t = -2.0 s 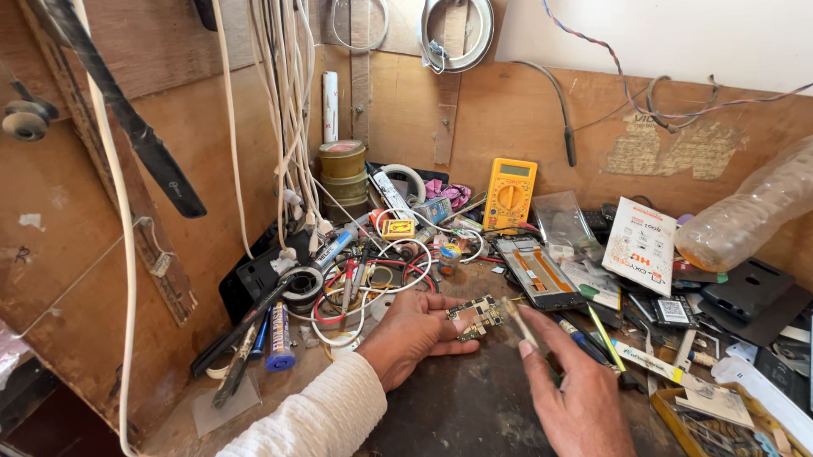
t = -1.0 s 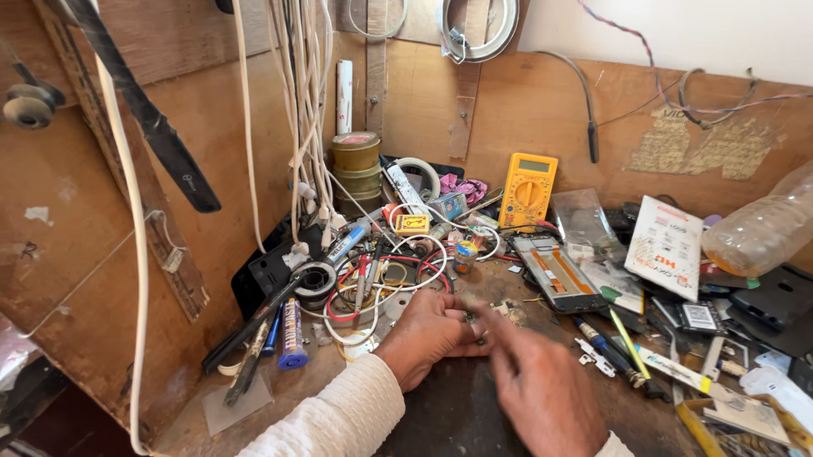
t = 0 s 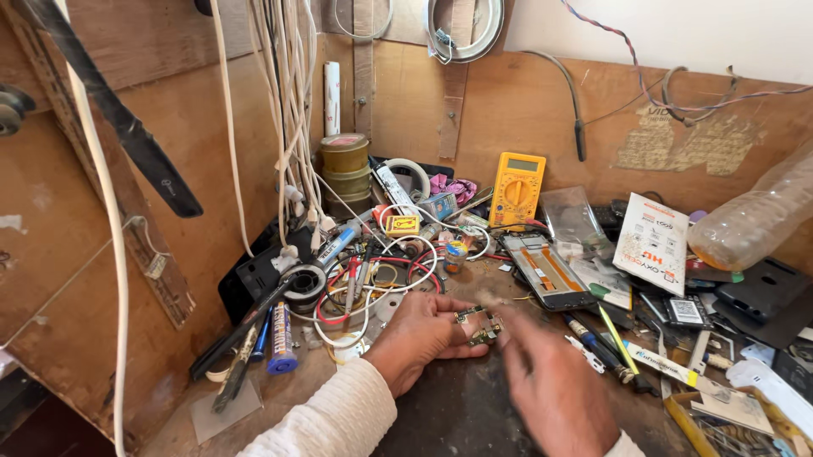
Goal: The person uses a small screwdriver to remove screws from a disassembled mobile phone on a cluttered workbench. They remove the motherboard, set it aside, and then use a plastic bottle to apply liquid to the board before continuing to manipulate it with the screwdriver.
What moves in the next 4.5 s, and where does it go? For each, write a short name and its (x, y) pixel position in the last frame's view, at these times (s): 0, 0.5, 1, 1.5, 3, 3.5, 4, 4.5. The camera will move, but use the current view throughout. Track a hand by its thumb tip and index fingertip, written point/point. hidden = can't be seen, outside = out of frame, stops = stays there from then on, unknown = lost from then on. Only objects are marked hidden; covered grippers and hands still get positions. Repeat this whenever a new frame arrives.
old toothbrush: (507, 333) (507, 335) (540, 320) (509, 329) (493, 340) (477, 335) stops
left hand: (481, 322)/(486, 317) (476, 326)/(483, 316) (478, 321)/(477, 317) (473, 326)/(472, 318) stops
right hand: (501, 337)/(497, 299) (501, 340)/(494, 300) (532, 323)/(532, 288) (501, 337)/(493, 296) (492, 348)/(481, 304) (483, 353)/(473, 305) (485, 356)/(473, 306) (493, 356)/(476, 303)

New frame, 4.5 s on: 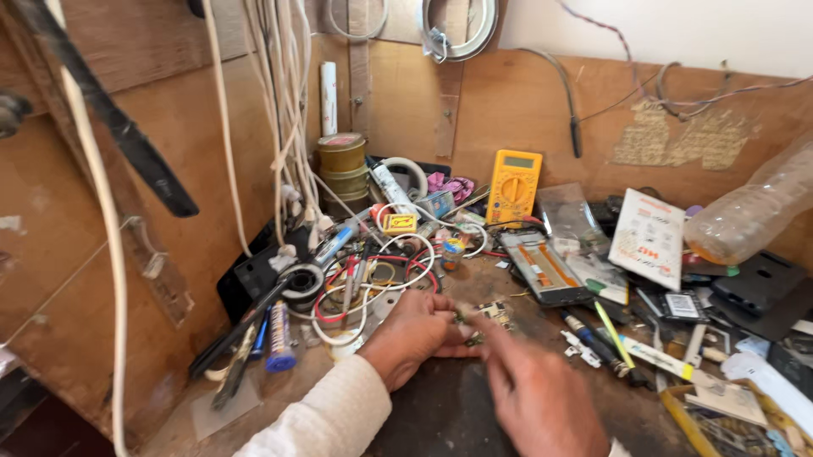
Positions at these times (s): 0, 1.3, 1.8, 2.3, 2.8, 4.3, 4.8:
old toothbrush: (476, 335) (506, 335) (536, 317) (502, 329) (511, 331) (478, 336) (485, 335)
right hand: (491, 352)/(474, 300) (502, 344)/(493, 305) (531, 326)/(533, 293) (500, 340)/(490, 295) (506, 341)/(503, 298) (485, 355)/(471, 305) (489, 350)/(472, 304)

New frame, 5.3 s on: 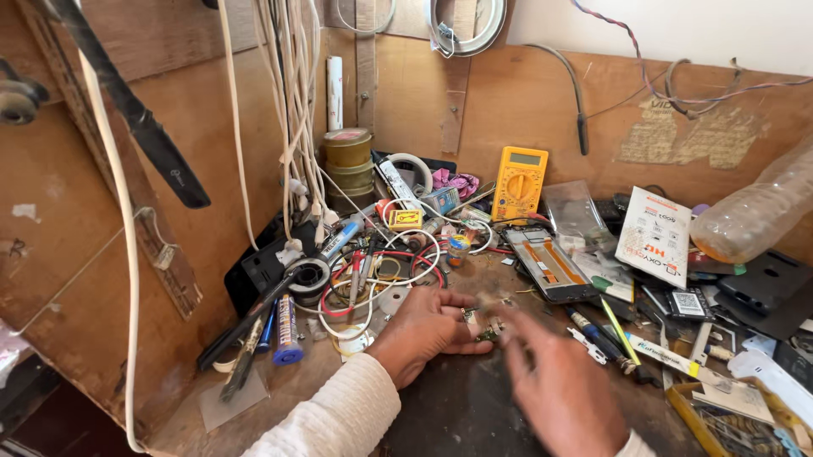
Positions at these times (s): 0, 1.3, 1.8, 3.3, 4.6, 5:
small phone motherboard: (484, 321) (494, 315) (496, 316) (479, 305) stops
old toothbrush: (504, 334) (484, 334) (483, 334) (544, 325) (511, 335) (551, 331)
left hand: (478, 328)/(483, 306) (477, 324)/(480, 305) (474, 328)/(475, 302) (479, 305)/(480, 292) stops
right hand: (502, 342)/(493, 308) (490, 352)/(480, 305) (493, 354)/(475, 303) (536, 332)/(542, 304) (514, 352)/(509, 310) (545, 345)/(547, 314)

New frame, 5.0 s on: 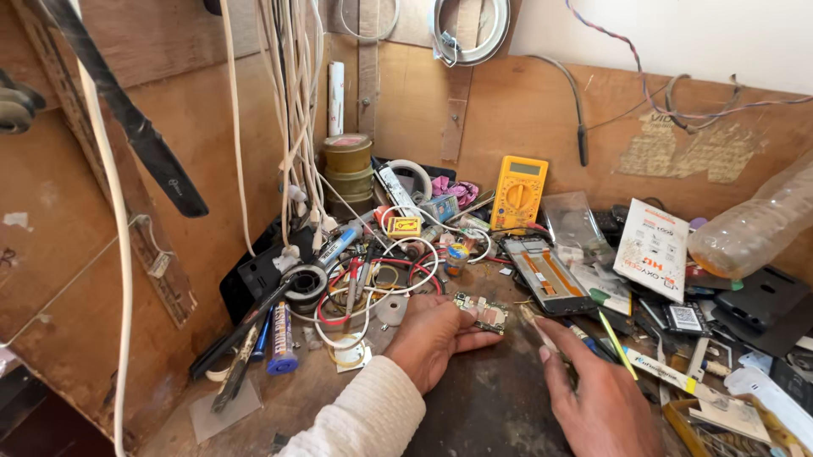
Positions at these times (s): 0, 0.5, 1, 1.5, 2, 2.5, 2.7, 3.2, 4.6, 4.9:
small phone motherboard: (481, 312) (499, 311) (495, 314) (492, 311) (493, 308) (491, 310) (490, 308) (486, 310) stops
old toothbrush: (547, 341) (551, 338) (549, 340) (533, 336) (507, 345) (549, 329) (541, 335) (526, 342) (557, 332) (553, 343)
left hand: (474, 313)/(480, 309) (508, 314)/(493, 301) (504, 309)/(501, 309) (486, 309)/(498, 307) (484, 307)/(489, 301) (489, 304)/(498, 301) (487, 304)/(494, 301) (490, 304)/(493, 307) (489, 303)/(489, 305) (482, 306)/(481, 305)
right hand: (542, 355)/(543, 324) (544, 348)/(555, 308) (543, 351)/(548, 306) (527, 349)/(523, 304) (513, 358)/(508, 304) (543, 338)/(549, 288) (535, 344)/(537, 296) (524, 360)/(517, 305) (559, 351)/(558, 312) (555, 358)/(562, 337)

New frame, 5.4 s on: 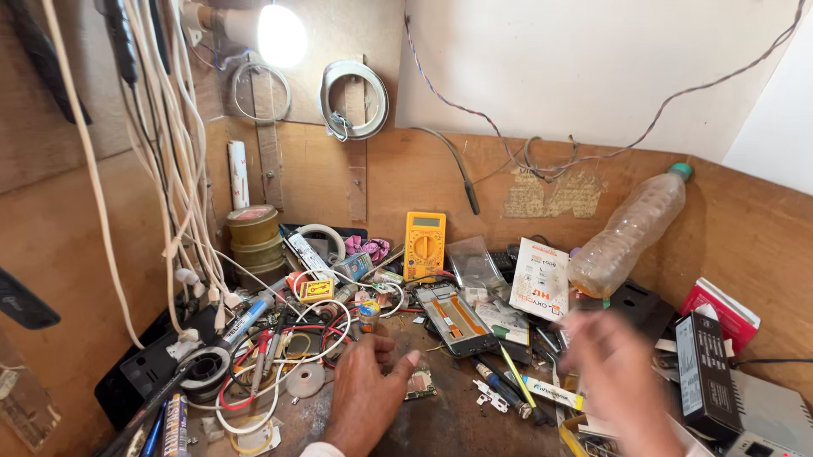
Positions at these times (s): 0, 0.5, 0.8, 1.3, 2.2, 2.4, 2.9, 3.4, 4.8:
old toothbrush: (570, 343) hidden hidden hidden (517, 311) (575, 301) (533, 308) (540, 302) (525, 302)
clear plastic bottle: (628, 234) (637, 232) (619, 245) (624, 248) (464, 280) (421, 293) (400, 360) (405, 360) (395, 352)
green bottle cap: (682, 169) (686, 168) hidden hidden (509, 177) (510, 233) (515, 350) (523, 350) (515, 344)
left hand: (414, 355)/(388, 344) (430, 365)/(400, 356) (434, 363)/(402, 356) (434, 359)/(403, 352) (501, 307)/(432, 259) (440, 334)/(406, 261) (426, 396)/(415, 317) (437, 400)/(425, 322) (421, 389)/(421, 310)
right hand: (571, 324)/(564, 330) (639, 191)/(655, 202) (600, 199)/(605, 217) (619, 219)/(624, 230) (471, 334)/(480, 319) (529, 314)/(526, 310) (518, 317)/(507, 335) (525, 322)/(516, 326) (532, 318)/(524, 350)

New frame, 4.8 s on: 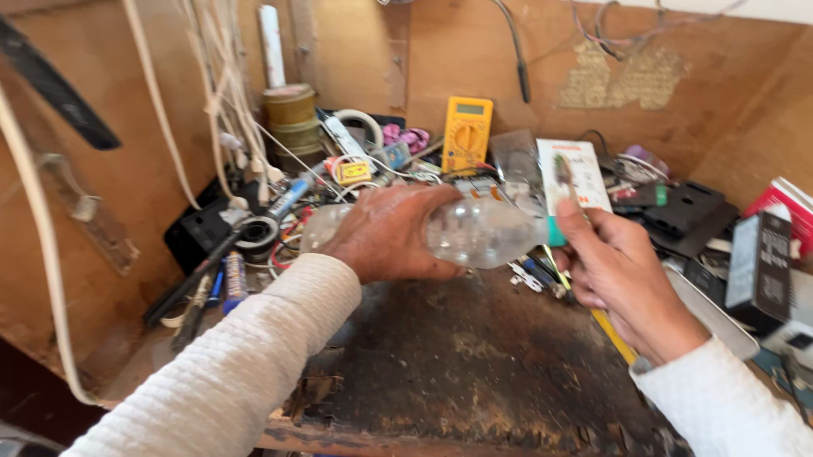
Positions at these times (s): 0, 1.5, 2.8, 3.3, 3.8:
old toothbrush: (569, 197) (572, 273) (597, 268) (584, 263) (579, 268)
clear plastic bottle: (432, 231) (424, 248) (426, 246) (441, 236) (441, 239)
green bottle cap: (555, 231) (541, 304) (545, 315) stops
left hand: (455, 271)/(459, 199) (449, 283)/(455, 220) (450, 290)/(456, 212) (458, 294)/(478, 214) (459, 292)/(474, 215)
right hand: (574, 212)/(561, 245) (532, 312)/(554, 300) (605, 286)/(608, 269) (593, 275)/(580, 248) (590, 279)/(574, 252)

